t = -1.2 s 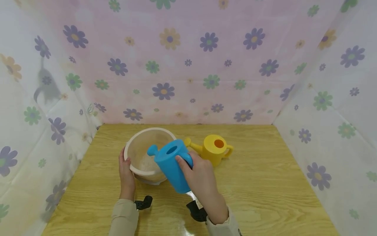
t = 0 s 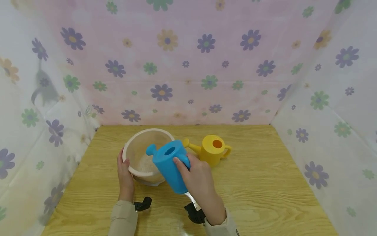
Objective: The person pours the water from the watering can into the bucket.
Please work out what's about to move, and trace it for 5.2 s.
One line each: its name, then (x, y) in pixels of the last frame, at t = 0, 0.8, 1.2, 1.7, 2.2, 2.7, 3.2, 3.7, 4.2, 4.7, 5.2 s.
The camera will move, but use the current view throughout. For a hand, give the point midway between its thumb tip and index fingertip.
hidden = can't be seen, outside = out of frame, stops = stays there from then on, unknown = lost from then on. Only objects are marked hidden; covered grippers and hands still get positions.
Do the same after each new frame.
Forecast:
right hand: (183, 165) (183, 166) (183, 166) (181, 165) (180, 162) (180, 161) (181, 162) (180, 163) (179, 164) (180, 162) (178, 159)

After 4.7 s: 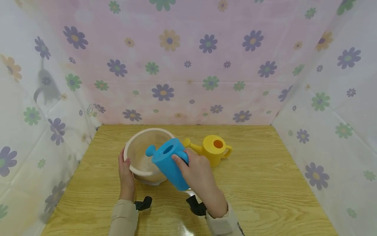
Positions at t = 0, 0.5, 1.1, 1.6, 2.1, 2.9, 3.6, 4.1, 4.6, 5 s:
blue watering can: (173, 164) (171, 163) (171, 161) (171, 161) (170, 160) (170, 160) (178, 156) (182, 155) (182, 152) (180, 152)
right hand: (181, 161) (180, 159) (177, 157) (178, 156) (177, 157) (177, 156) (184, 152) (187, 149) (187, 146) (185, 145)

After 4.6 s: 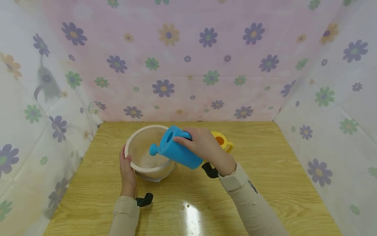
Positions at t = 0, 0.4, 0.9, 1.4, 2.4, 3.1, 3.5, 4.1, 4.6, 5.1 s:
blue watering can: (181, 148) (179, 148) (179, 147) (176, 146) (178, 146) (175, 144) stops
right hand: (185, 142) (184, 141) (182, 140) (180, 140) (184, 139) (176, 135) (173, 135) (172, 135) (170, 134) (169, 133)

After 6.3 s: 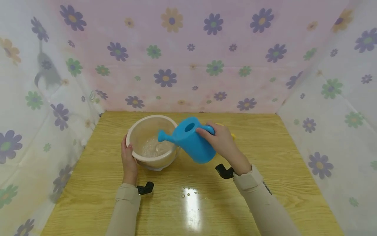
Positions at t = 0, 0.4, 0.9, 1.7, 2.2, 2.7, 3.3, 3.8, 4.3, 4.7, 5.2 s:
blue watering can: (194, 140) (203, 148) (207, 156) (213, 162) (220, 167) (219, 168) (216, 164) (215, 163) (212, 166) stops
yellow watering can: (223, 133) (223, 133) (223, 133) (223, 133) (223, 133) (223, 133) (223, 133) (223, 133) (223, 133) (223, 133) (213, 138)
right hand: (205, 133) (217, 146) (223, 158) (229, 167) (241, 169) (241, 167) (235, 165) (234, 163) (240, 152) (243, 142) (234, 140)

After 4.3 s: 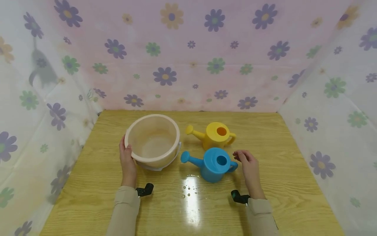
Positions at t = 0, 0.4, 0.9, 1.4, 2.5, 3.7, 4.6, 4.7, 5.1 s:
yellow watering can: (216, 136) (216, 136) (215, 137) (219, 140) (230, 146) (238, 135) (214, 146) (209, 148) (194, 156)
right hand: (241, 152) (244, 142) (235, 140) (236, 148) (248, 159) (250, 152) (233, 160) (229, 162) (215, 168)

